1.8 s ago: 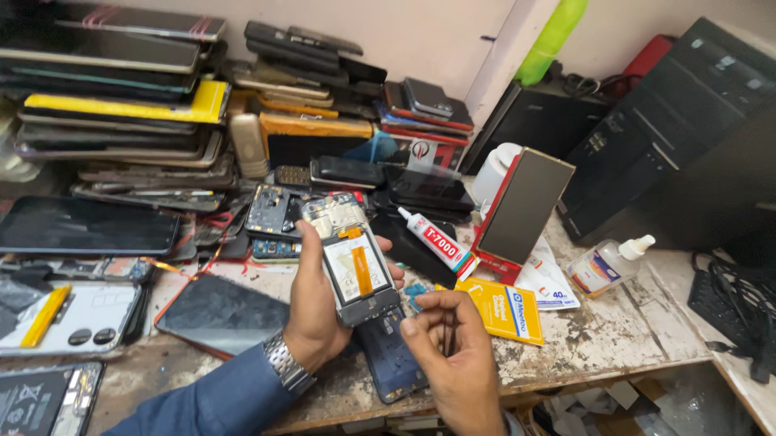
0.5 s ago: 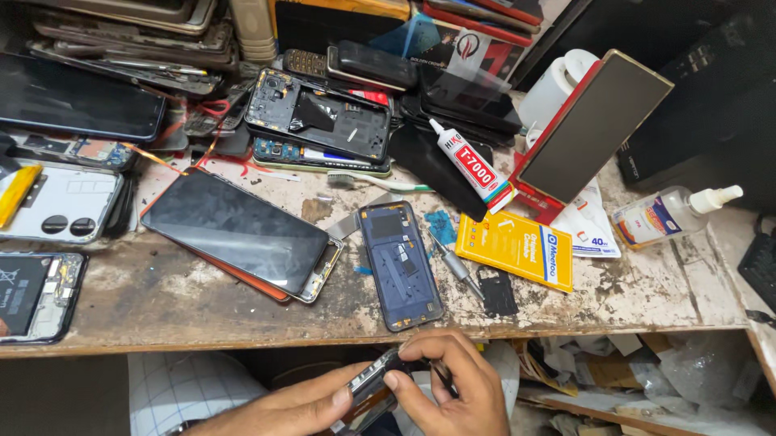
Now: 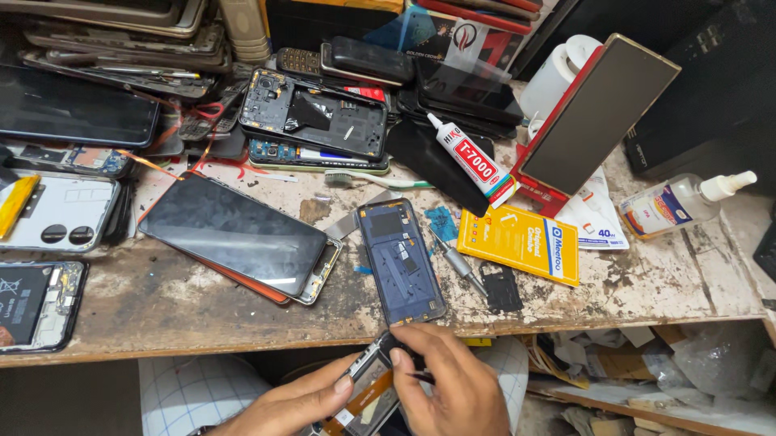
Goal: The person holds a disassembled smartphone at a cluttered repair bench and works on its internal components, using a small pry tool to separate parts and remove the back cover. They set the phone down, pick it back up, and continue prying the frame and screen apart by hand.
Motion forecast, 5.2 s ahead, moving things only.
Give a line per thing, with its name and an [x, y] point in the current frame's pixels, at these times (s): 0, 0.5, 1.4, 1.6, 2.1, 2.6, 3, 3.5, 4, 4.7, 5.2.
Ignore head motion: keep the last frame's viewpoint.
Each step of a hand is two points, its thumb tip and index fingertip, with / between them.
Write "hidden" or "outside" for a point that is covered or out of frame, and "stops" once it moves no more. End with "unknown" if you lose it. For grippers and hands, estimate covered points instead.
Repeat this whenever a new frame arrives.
opened smartphone frame with battery: [364, 394] [367, 391] [377, 387] [379, 393] [376, 390] [367, 383] [358, 384] [363, 389] [366, 382] [375, 398] [379, 397]
black tweezers: [424, 378] [410, 395] [435, 410] [435, 414] [463, 362] [443, 364] [425, 365] [413, 362] [439, 362] [467, 367] [473, 366]
small black plastic speaker cover: [395, 346] hidden hidden hidden [402, 355] [389, 349] [379, 349] [385, 354] [385, 352] [396, 371] [401, 374]
left hand: [342, 383]/[370, 360] [351, 386]/[379, 361] [359, 391]/[390, 367] [367, 398]/[395, 372] [356, 393]/[389, 361] [364, 392]/[384, 348] [355, 391]/[376, 338] [363, 396]/[380, 340] [364, 395]/[380, 342] [373, 414]/[389, 367] [374, 414]/[391, 357]
right hand: [395, 356]/[400, 332] [399, 354]/[397, 332] [407, 376]/[401, 354] [403, 382]/[400, 362] [420, 377]/[435, 354] [450, 361]/[442, 318] [441, 377]/[443, 363] [436, 382]/[423, 360] [435, 384]/[418, 358] [447, 373]/[432, 365] [441, 374]/[429, 368]

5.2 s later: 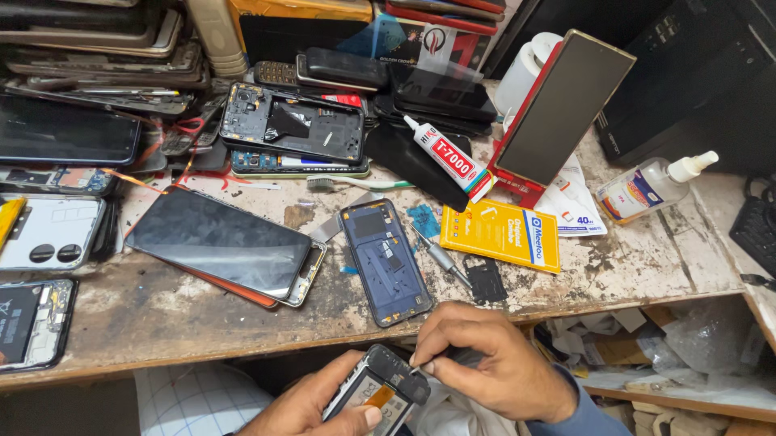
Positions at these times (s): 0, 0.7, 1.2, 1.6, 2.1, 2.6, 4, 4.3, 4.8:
opened smartphone frame with battery: [377, 396] [357, 378] [350, 350] [351, 349] [352, 358] [348, 360] [332, 350] [333, 353] [343, 362]
black tweezers: [463, 357] [492, 280] [509, 233] stops
small black plastic speaker cover: [398, 372] [375, 347] [365, 309] [366, 313] [370, 328] [369, 329] [346, 323] [347, 328] [361, 335]
left hand: [373, 413]/[387, 356] [356, 388]/[366, 321] [355, 353]/[361, 280] [356, 358]/[358, 283] [357, 370]/[357, 299] [354, 371]/[356, 300] [335, 358]/[322, 301] [334, 360]/[322, 307] [344, 370]/[335, 309]
right hand: [434, 368]/[422, 362] [485, 259]/[490, 239] [419, 329]/[420, 296] [396, 341]/[401, 309] [390, 347]/[400, 324] [384, 353]/[396, 325] [387, 361]/[397, 322] [388, 354]/[394, 317] [393, 351]/[398, 334]

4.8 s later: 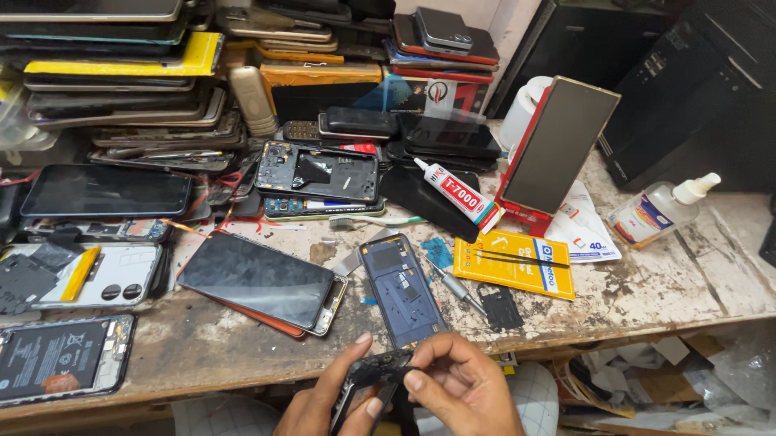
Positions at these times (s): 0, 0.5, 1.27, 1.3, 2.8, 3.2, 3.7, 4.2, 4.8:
opened smartphone frame with battery: [367, 394] [366, 393] [370, 390] [369, 388] [374, 397] [373, 398] [380, 402] [382, 404] [378, 377]
small black plastic speaker cover: [384, 365] [397, 365] [407, 360] [416, 349] [404, 300] stops
left hand: [369, 402]/[358, 340] [371, 398]/[366, 331] [372, 397]/[366, 323] [371, 395]/[364, 322] [383, 414]/[383, 333] [384, 416]/[385, 332] [385, 418]/[386, 334] [383, 422]/[389, 336] [373, 400]/[387, 303]
right hand: [416, 382]/[421, 365] [427, 375]/[429, 361] [442, 365]/[449, 349] [447, 357]/[454, 342] [399, 371]/[395, 355] [400, 372]/[403, 361] [404, 380]/[394, 364] [410, 383]/[398, 370] [409, 368]/[400, 332]

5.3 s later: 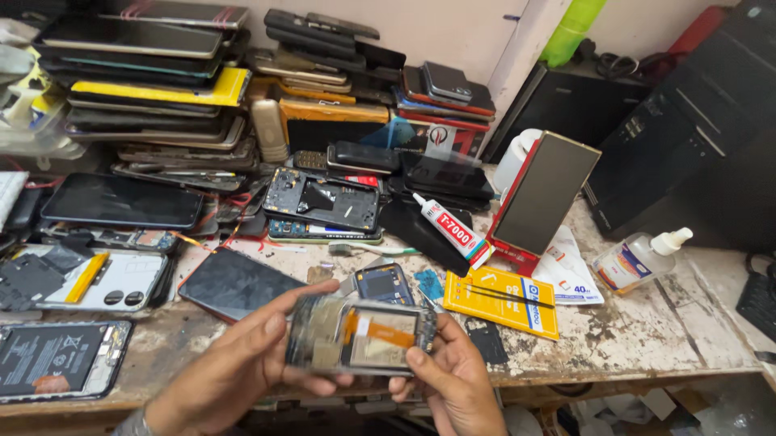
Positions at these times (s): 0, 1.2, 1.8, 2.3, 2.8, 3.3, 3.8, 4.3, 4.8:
opened smartphone frame with battery: [361, 337] [359, 291] [349, 295] [308, 323] [303, 311] [310, 318] [333, 365] [353, 369] [345, 379]
phone display panel with orange flex cable: hidden hidden hidden [317, 322] [310, 310] [316, 317] [348, 361] [359, 368] [362, 374]
left hand: [285, 319]/[331, 293] [343, 311]/[321, 238] [369, 291]/[357, 229] [293, 305]/[358, 250] [283, 278]/[347, 245] [291, 286]/[353, 257] [333, 382]/[381, 312] [348, 400]/[398, 332] [345, 402]/[395, 329]
right hand: [412, 352]/[412, 317] [370, 349]/[380, 313] [339, 352]/[366, 310] [403, 333]/[406, 320] [342, 383]/[352, 365] [366, 356]/[371, 345] [380, 316]/[372, 305] [399, 330]/[383, 324] [396, 357]/[395, 338]

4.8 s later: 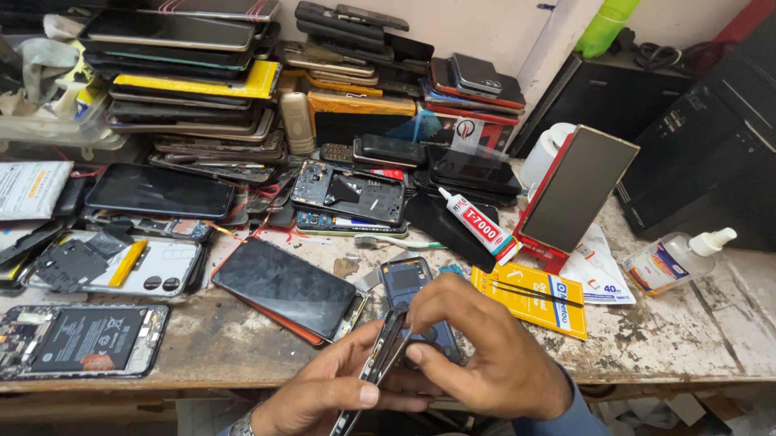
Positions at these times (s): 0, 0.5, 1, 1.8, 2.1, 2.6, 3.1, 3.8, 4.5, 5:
opened smartphone frame with battery: [370, 369] [374, 371] [380, 350] [435, 309] [435, 300] [427, 302] [365, 332] [329, 336] [312, 340] [309, 341]
phone display panel with orange flex cable: [387, 366] [397, 395] [424, 376] [484, 323] [481, 312] [479, 306] [476, 346] [464, 367] [456, 372] [463, 373]
left hand: [371, 392]/[418, 322] [393, 384]/[421, 305] [399, 358]/[413, 276] [462, 323]/[424, 242] [458, 312]/[423, 238] [450, 310]/[425, 239] [393, 362]/[361, 232] [376, 382]/[311, 243] [350, 387]/[291, 249] [344, 383]/[292, 242]
right hand: [421, 350]/[420, 331] [449, 356]/[445, 344] [480, 352]/[490, 331] [495, 323]/[498, 279] [480, 335]/[473, 286] [472, 335]/[478, 277] [446, 395]/[504, 310] [448, 403]/[484, 327] [430, 411]/[470, 335] [429, 413]/[484, 333]

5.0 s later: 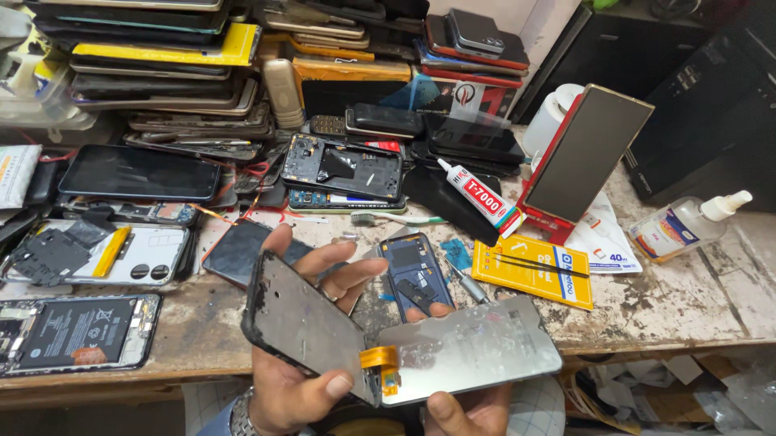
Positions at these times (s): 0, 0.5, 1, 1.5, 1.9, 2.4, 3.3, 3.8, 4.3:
opened smartphone frame with battery: [308, 327] [301, 323] [313, 319] [301, 316] [296, 307] [293, 291] [391, 254] [379, 291] [355, 299]
phone display panel with orange flex cable: [467, 349] [468, 348] [459, 333] [479, 311] [526, 297] [519, 297] [450, 264] [427, 284] [412, 270]
left hand: [346, 369]/[284, 224] [329, 361]/[281, 220] [347, 355]/[300, 219] [332, 344]/[297, 214] [317, 323]/[286, 207] [309, 288]/[283, 216] [394, 277]/[398, 244] [392, 272]/[391, 278] [359, 262]/[371, 275]
right hand: [434, 390]/[487, 307] [438, 385]/[497, 302] [438, 372]/[474, 288] [486, 343]/[480, 274] [533, 327]/[531, 264] [563, 312]/[518, 273] [464, 267]/[444, 248] [450, 290]/[429, 283] [486, 266]/[441, 266]

